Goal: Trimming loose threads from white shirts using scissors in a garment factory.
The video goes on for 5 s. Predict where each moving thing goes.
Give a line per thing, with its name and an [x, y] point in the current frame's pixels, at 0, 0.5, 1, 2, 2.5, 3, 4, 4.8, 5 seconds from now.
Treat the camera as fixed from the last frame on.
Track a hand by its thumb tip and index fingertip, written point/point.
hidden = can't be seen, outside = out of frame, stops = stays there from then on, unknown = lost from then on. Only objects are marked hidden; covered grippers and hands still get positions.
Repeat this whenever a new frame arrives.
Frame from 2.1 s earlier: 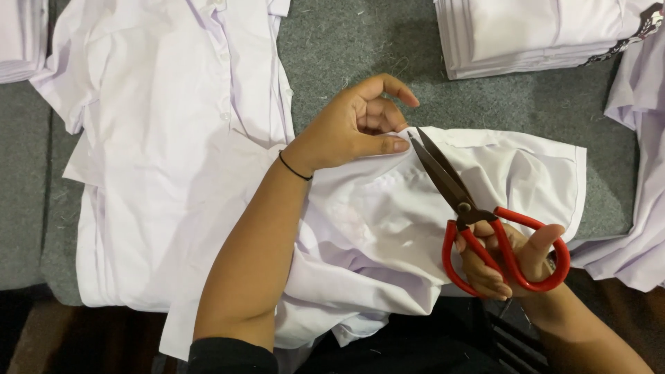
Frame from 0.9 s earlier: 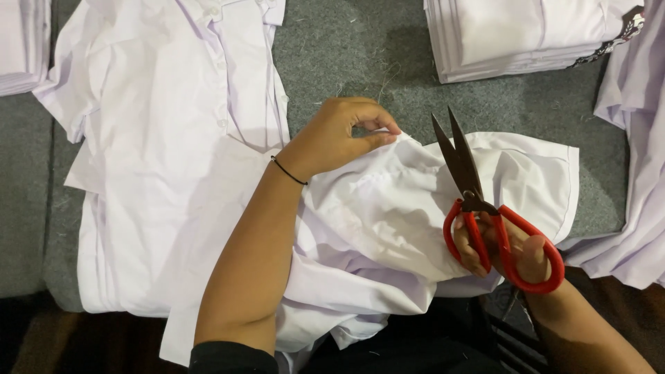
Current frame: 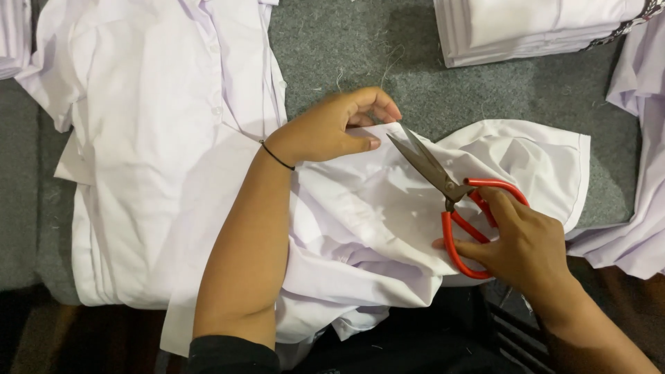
red-handled scissors: [455, 193] [476, 180] [484, 171] [477, 148] [483, 147] [493, 150] [487, 147] stops
left hand: [379, 141]/[393, 120] [388, 138]/[389, 134] [391, 131]/[391, 131] [393, 147]/[395, 153] [395, 146]/[395, 152] [393, 145]/[389, 150] stops
right hand: [441, 245]/[479, 186] [470, 208]/[507, 182] [487, 199]/[500, 161] [476, 181]/[490, 137] [478, 171]/[495, 138] [488, 182]/[509, 141] [481, 173]/[507, 139] [483, 175]/[507, 141] [481, 173]/[501, 140]

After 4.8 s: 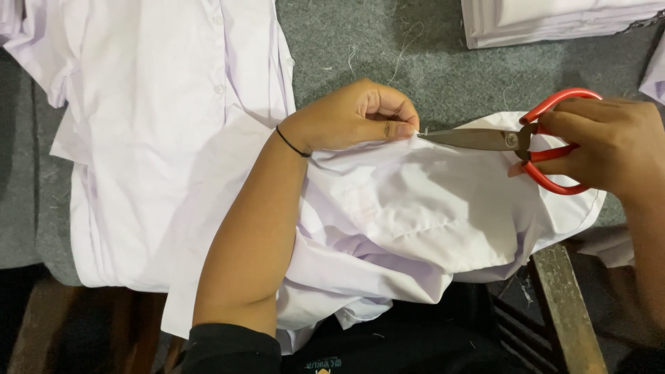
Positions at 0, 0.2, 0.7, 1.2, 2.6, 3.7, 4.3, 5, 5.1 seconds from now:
red-handled scissors: [519, 140] [514, 141] [513, 142] [512, 138] [460, 53] [423, 48] stops
white shirt: [366, 222] [366, 221] [367, 223] [366, 224] [370, 224] [388, 227] [392, 225] [413, 228] [406, 227]
left hand: [414, 133]/[410, 141] [414, 131]/[409, 138] [414, 132]/[413, 139] [415, 132]/[414, 140] [423, 150]/[424, 138] [437, 107]/[449, 118] [430, 135]/[443, 121] [470, 79]/[487, 75] [483, 54]/[494, 56]
right hand: [507, 170]/[536, 135] [503, 168]/[529, 133] [506, 174]/[526, 131] [502, 163]/[528, 129] [464, 81]/[495, 55] [521, 143]/[507, 119] [565, 132]/[561, 140] [557, 123]/[551, 127] [560, 122]/[554, 127]

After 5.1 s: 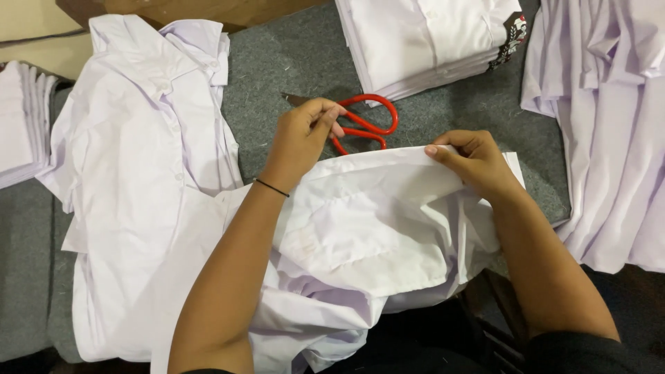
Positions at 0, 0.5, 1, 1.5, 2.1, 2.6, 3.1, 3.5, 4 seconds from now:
left hand: [340, 117]/[350, 117] [399, 165]/[404, 161] [392, 175]/[396, 163] [392, 178]/[397, 164] [393, 170]/[394, 157] [389, 160]/[395, 160] [387, 160]/[393, 161] [388, 160]/[394, 162] [394, 183]/[396, 170]
right hand: [429, 151]/[428, 155] [425, 153]/[426, 158] [415, 155]/[417, 159] [408, 155]/[409, 155] [399, 163]/[398, 161] [400, 159]/[397, 163] [397, 158]/[395, 165] [397, 160]/[396, 166] [403, 176]/[403, 172]

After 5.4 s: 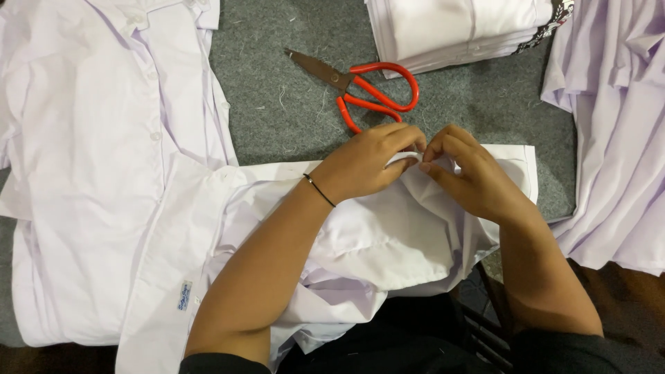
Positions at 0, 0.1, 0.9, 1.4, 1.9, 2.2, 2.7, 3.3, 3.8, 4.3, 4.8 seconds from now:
red-handled scissors: [342, 81] [342, 81] [342, 81] [342, 81] [342, 81] [344, 83] [429, 76] [484, 225] stops
left hand: [414, 162]/[427, 147] [414, 163]/[430, 148] [416, 169]/[423, 162] [419, 168]/[424, 159] [421, 171]/[423, 161] [422, 183]/[423, 173] [418, 162]/[418, 157] [422, 141]/[417, 136] stops
right hand: [425, 169]/[426, 162] [426, 168]/[426, 163] [430, 169]/[426, 174] [434, 164]/[429, 169] [424, 115]/[427, 110] [371, 115]/[380, 85] [439, 115]/[427, 118] [544, 244]/[461, 261] [541, 238]/[460, 261] [542, 240]/[460, 263] [545, 241]/[464, 262]

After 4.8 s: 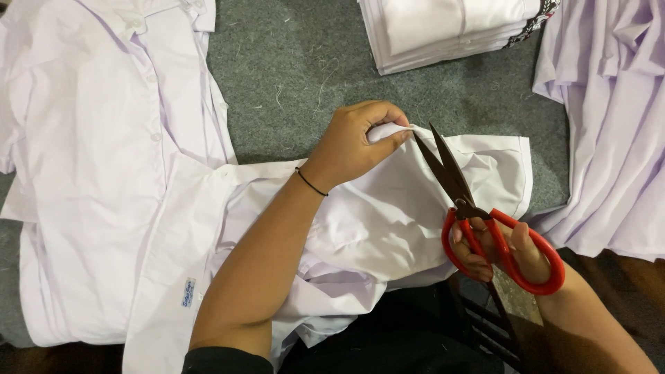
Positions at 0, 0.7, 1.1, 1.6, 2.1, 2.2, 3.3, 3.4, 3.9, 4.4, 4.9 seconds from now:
red-handled scissors: [467, 210] [467, 209] [469, 208] [467, 207] [471, 206] [494, 190] [486, 180] [484, 176] [470, 171] [476, 142] [474, 124]
left hand: [409, 135]/[404, 130] [410, 135]/[407, 131] [411, 136]/[409, 131] [413, 142]/[415, 138] [415, 145]/[418, 141] [418, 146]/[415, 139] [396, 121]/[395, 128] [392, 122]/[394, 128] [383, 121]/[383, 130] [385, 116]/[387, 127] [380, 115]/[386, 127]
right hand: [528, 225]/[454, 249] [529, 222]/[453, 249] [533, 221]/[456, 249] [543, 217]/[454, 253] [545, 219]/[469, 253] [568, 214]/[478, 239] [472, 230]/[502, 173] [470, 228]/[508, 171] [470, 202]/[508, 171] [489, 185]/[535, 133] [501, 172]/[513, 95]

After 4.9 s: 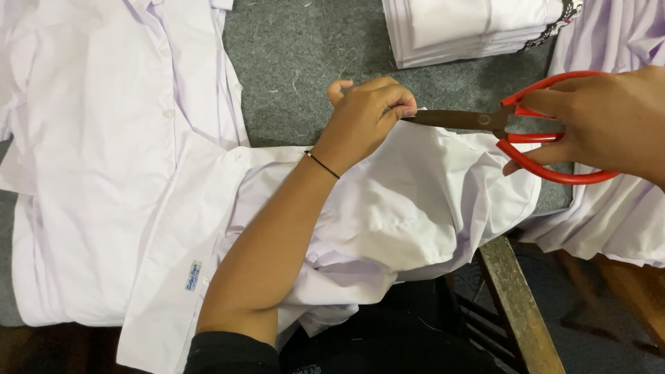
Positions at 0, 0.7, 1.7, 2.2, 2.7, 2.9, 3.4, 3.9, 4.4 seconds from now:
red-handled scissors: [496, 122] [503, 96] [467, 116] [395, 68] [400, 58] [395, 73] [387, 84] [389, 80] [463, 101]
white shirt: [348, 230] [346, 230] [345, 232] [287, 240] [306, 232] [307, 232] [307, 230] [305, 232] [301, 233]
left hand: [404, 106]/[409, 118] [387, 75]/[386, 89] [398, 136]/[407, 128] [280, 148]/[285, 120] [366, 125]/[365, 108] [367, 129]/[368, 108] [361, 113]/[364, 109] [366, 118]/[365, 111] [364, 124]/[363, 119]
right hand: [515, 170]/[532, 96] [510, 156]/[534, 84] [448, 155]/[460, 128] [382, 118]/[397, 85] [376, 106]/[394, 70] [371, 119]/[390, 78] [368, 127]/[383, 90] [367, 122]/[385, 86] [522, 125]/[460, 169]

